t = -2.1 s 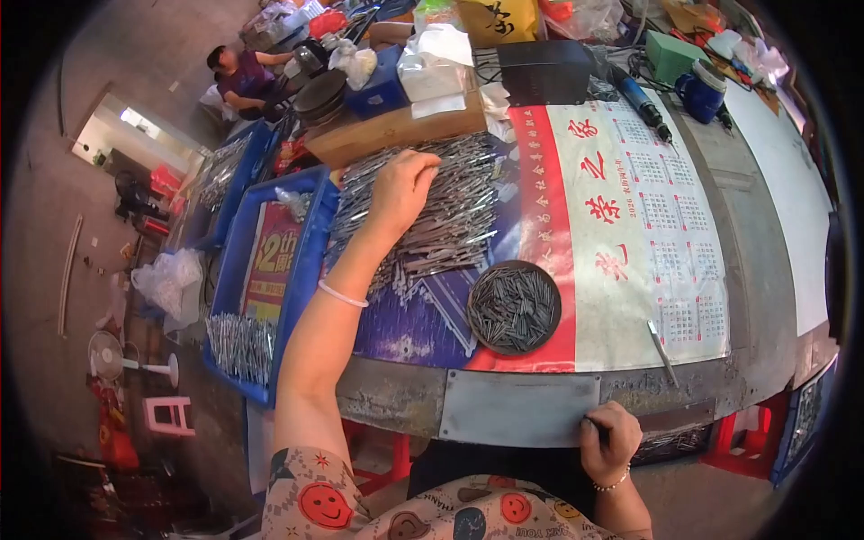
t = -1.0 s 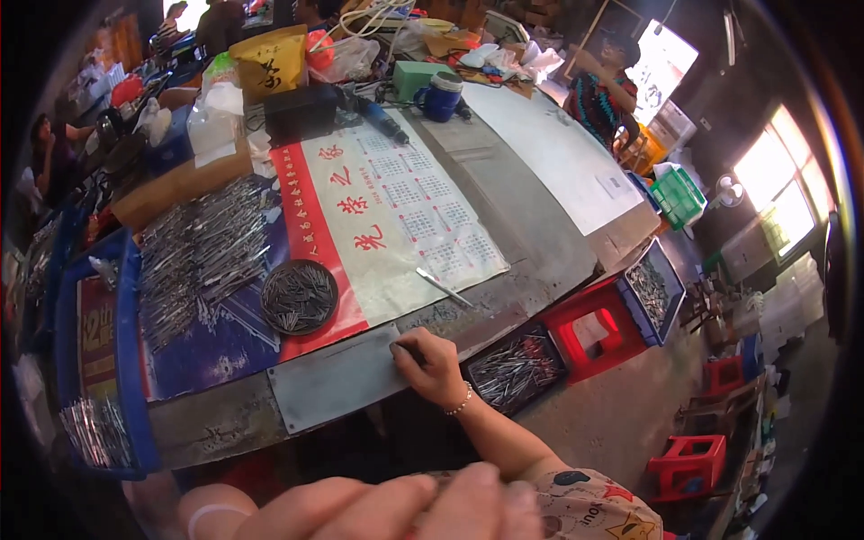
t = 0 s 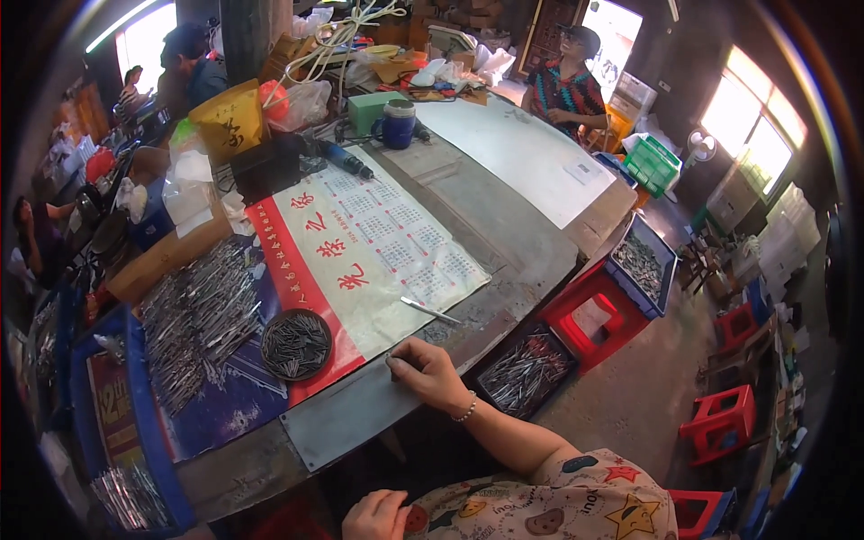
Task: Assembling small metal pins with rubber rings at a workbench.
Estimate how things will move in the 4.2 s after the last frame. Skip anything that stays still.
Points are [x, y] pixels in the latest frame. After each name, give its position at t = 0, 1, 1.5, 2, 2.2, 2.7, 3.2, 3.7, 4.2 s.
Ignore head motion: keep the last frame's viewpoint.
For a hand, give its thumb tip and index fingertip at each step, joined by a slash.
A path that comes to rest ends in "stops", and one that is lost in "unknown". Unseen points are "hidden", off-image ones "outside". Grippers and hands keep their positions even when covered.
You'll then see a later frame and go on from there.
small dark gray rubber grip pad: [400, 367] [425, 357] [431, 348] [431, 346] [431, 346] [426, 351] [421, 351] stops
bunch of slim silver metal handles: hidden hidden [139, 504] [138, 489] [137, 481] [144, 478] stops
left hand: [406, 508]/[404, 495] [380, 514]/[371, 503] [169, 532]/[158, 524] [166, 491]/[150, 487] [170, 489]/[148, 477] [178, 488]/[154, 473] [178, 484]/[158, 477] [173, 483]/[155, 471] [176, 486]/[156, 469]
right hand: [391, 363]/[394, 362] [425, 344]/[423, 346] [434, 336]/[431, 333] [429, 334]/[431, 335] [430, 335]/[431, 336] [428, 340]/[430, 343] [425, 341]/[425, 342] [422, 342]/[423, 343] [418, 344]/[419, 342]

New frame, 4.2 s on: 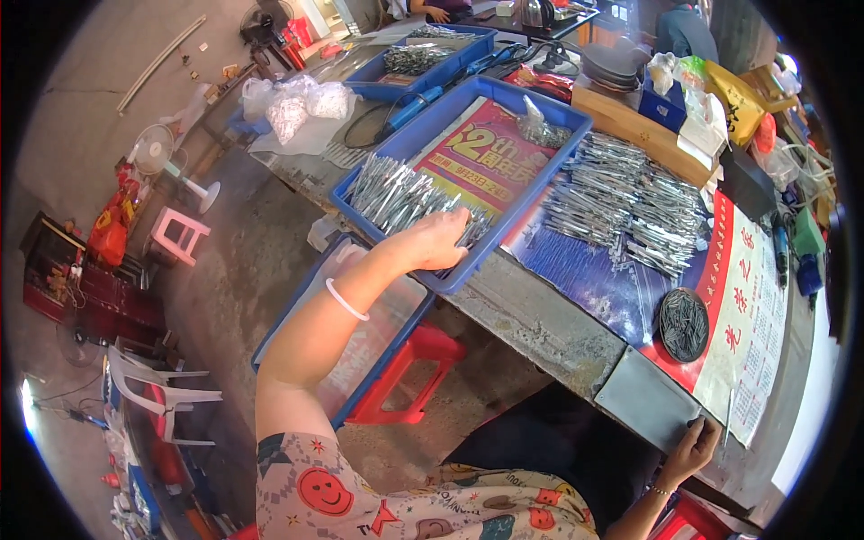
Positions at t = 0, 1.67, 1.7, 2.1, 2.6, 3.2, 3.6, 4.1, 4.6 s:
bunch of slim silver metal handles: [452, 211] [455, 179] [462, 176] [598, 282] [592, 300] [585, 300] [584, 298] [595, 303] [581, 299]
left hand: [463, 251]/[461, 221] [442, 208]/[447, 174] [443, 206]/[449, 171] [567, 293]/[591, 274] [567, 306]/[591, 283] [581, 285]/[582, 277] [578, 280]/[580, 275] [567, 294]/[581, 286] [565, 287]/[573, 282]

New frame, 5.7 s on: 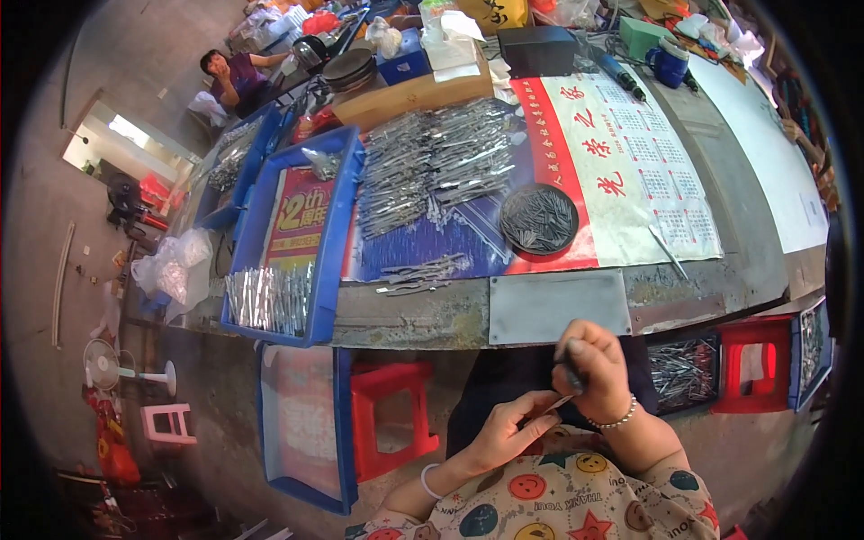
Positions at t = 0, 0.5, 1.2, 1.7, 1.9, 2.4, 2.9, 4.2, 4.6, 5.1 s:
small dark gray rubber grip pad: [571, 371] [567, 228] hidden hidden hidden hidden [599, 271] [580, 348] [568, 370] [599, 372]
slim silver metal handle: [549, 408] [524, 402] [564, 372] [582, 357] [577, 372] [543, 417] [550, 415] [558, 398] [547, 404] [561, 408]
left hand: [552, 416]/[558, 404] [524, 410]/[537, 398] [584, 329]/[585, 318] [577, 356]/[580, 352] [574, 380]/[579, 383] [542, 425]/[553, 417] [550, 423]/[562, 412] [558, 400]/[567, 393] [545, 408]/[552, 404] [559, 416]/[562, 406]
right hand: [571, 345]/[563, 360] [558, 231]/[558, 213] [552, 207]/[547, 190] [532, 213]/[530, 204] [534, 216]/[531, 207] [532, 207]/[531, 200] [599, 251]/[588, 239] [586, 355]/[574, 350] [579, 382]/[565, 371] [595, 383]/[598, 367]

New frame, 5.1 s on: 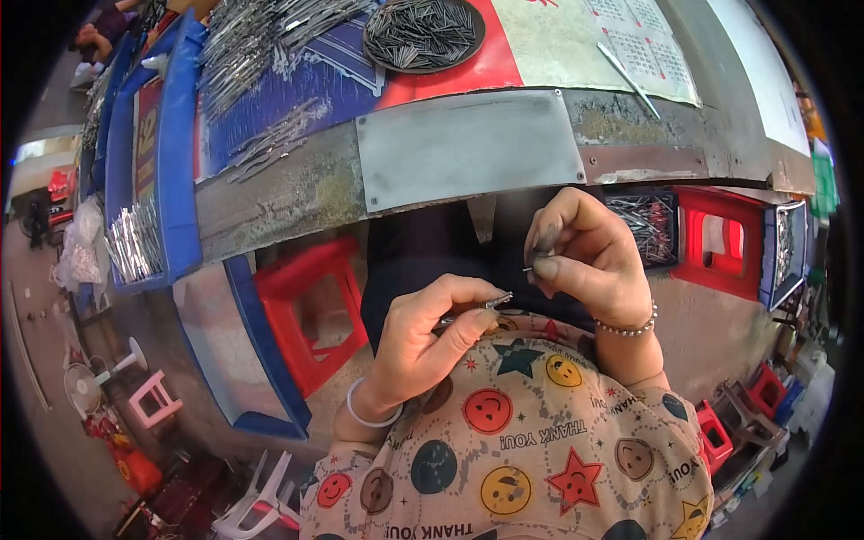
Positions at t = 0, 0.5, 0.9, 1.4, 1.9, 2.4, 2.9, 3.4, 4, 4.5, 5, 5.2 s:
small dark gray rubber grip pad: [544, 250] [534, 260] [533, 258] [519, 258] [514, 266] [506, 249] [603, 121] [594, 105] [623, 110] [614, 109] [609, 107] [607, 105]
slim silver metal handle: [491, 302] [486, 301] [488, 298] [489, 295] [490, 281] [482, 265] [476, 283] [515, 248] [417, 247] [244, 136] [255, 134] [250, 127]
small gray metal pin: [528, 270] [516, 289] [514, 287] [503, 288] [501, 274] [493, 260] hidden hidden hidden hidden hidden hidden
left hand: [489, 315]/[492, 298] [482, 310]/[490, 296] [484, 306]/[490, 294] [482, 312]/[485, 286] [475, 295]/[479, 271] [465, 282]/[468, 261] [474, 282]/[482, 268] [520, 256]/[524, 244] [435, 251]/[421, 236] [261, 137]/[258, 126] [268, 139]/[262, 135] [262, 136]/[255, 132]
right hand: [538, 267]/[542, 241] [528, 286]/[532, 254] [526, 281]/[533, 254] [517, 281]/[519, 269] [508, 266]/[519, 264] [497, 250]/[509, 255] [602, 116]/[609, 107] [590, 105]/[595, 96] [620, 101]/[620, 96] [612, 101]/[611, 99] [607, 101]/[607, 98] [604, 99]/[605, 98]

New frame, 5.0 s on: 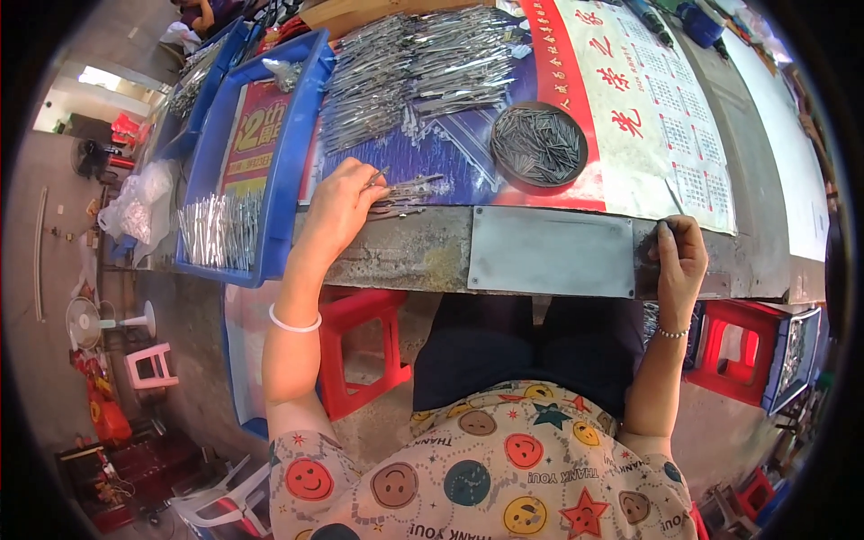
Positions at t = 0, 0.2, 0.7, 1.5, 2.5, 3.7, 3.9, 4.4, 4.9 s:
small dark gray rubber grip pad: [663, 232] [662, 230] [657, 230] [652, 230] hidden [576, 341] [572, 343] [569, 349] [571, 356]
slim silver metal handle: [371, 181] [368, 172] [355, 182] [323, 179] [473, 362] [515, 377] [515, 379] [513, 386] [513, 399]
slim silver metal handle: hidden hidden hidden [345, 166] [504, 352] [541, 365] [542, 368] [541, 374] [543, 387]
small gray metal pin: hidden hidden hidden hidden hidden [572, 348] [568, 355] [561, 363] [561, 375]
left hand: [382, 189]/[376, 184] [377, 184]/[371, 178] [363, 189]/[365, 181] [345, 180]/[343, 176] [496, 374]/[506, 356] [536, 380]/[544, 358] [539, 383]/[545, 360] [534, 390]/[544, 366] [533, 404]/[546, 382]
right hand: [662, 228]/[663, 225] [661, 225]/[661, 224] [658, 225]/[658, 227] [654, 223]/[654, 222] [566, 136]/[567, 130] [590, 330]/[588, 332] [583, 339]/[584, 338] [567, 346]/[577, 345] [564, 362]/[580, 359]

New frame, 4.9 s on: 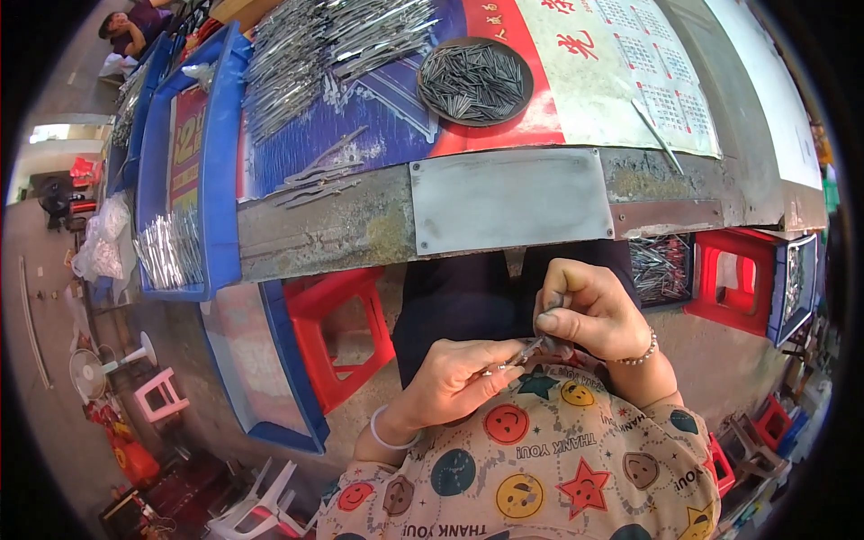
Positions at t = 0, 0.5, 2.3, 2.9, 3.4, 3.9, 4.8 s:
small dark gray rubber grip pad: [548, 316] [547, 320] [533, 298] [585, 191] [589, 196] [586, 196] hidden
slim silver metal handle: [491, 370] [493, 365] [500, 345] [280, 228] [317, 142] [257, 112] [405, 340]
slim silver metal handle: [524, 352] [521, 350] [511, 326] [275, 215] [329, 135] [263, 108] [412, 335]
slim silver metal handle: [335, 148] [335, 148] [335, 148] [335, 148] [346, 141] [278, 96] [444, 336]
small gray metal pin: [539, 339] [535, 336] [524, 311] [267, 193] hidden hidden hidden
left hand: [515, 372]/[526, 346] [516, 368]/[527, 347] [498, 346]/[504, 324] [312, 218]/[318, 226] [338, 157]/[328, 151] [288, 120]/[284, 121] [436, 359]/[431, 341]
right hand: [540, 324]/[559, 317] [540, 324]/[562, 318] [529, 295]/[536, 302] [589, 189]/[589, 190] [599, 188]/[598, 190] [592, 187]/[591, 190] [504, 78]/[492, 70]

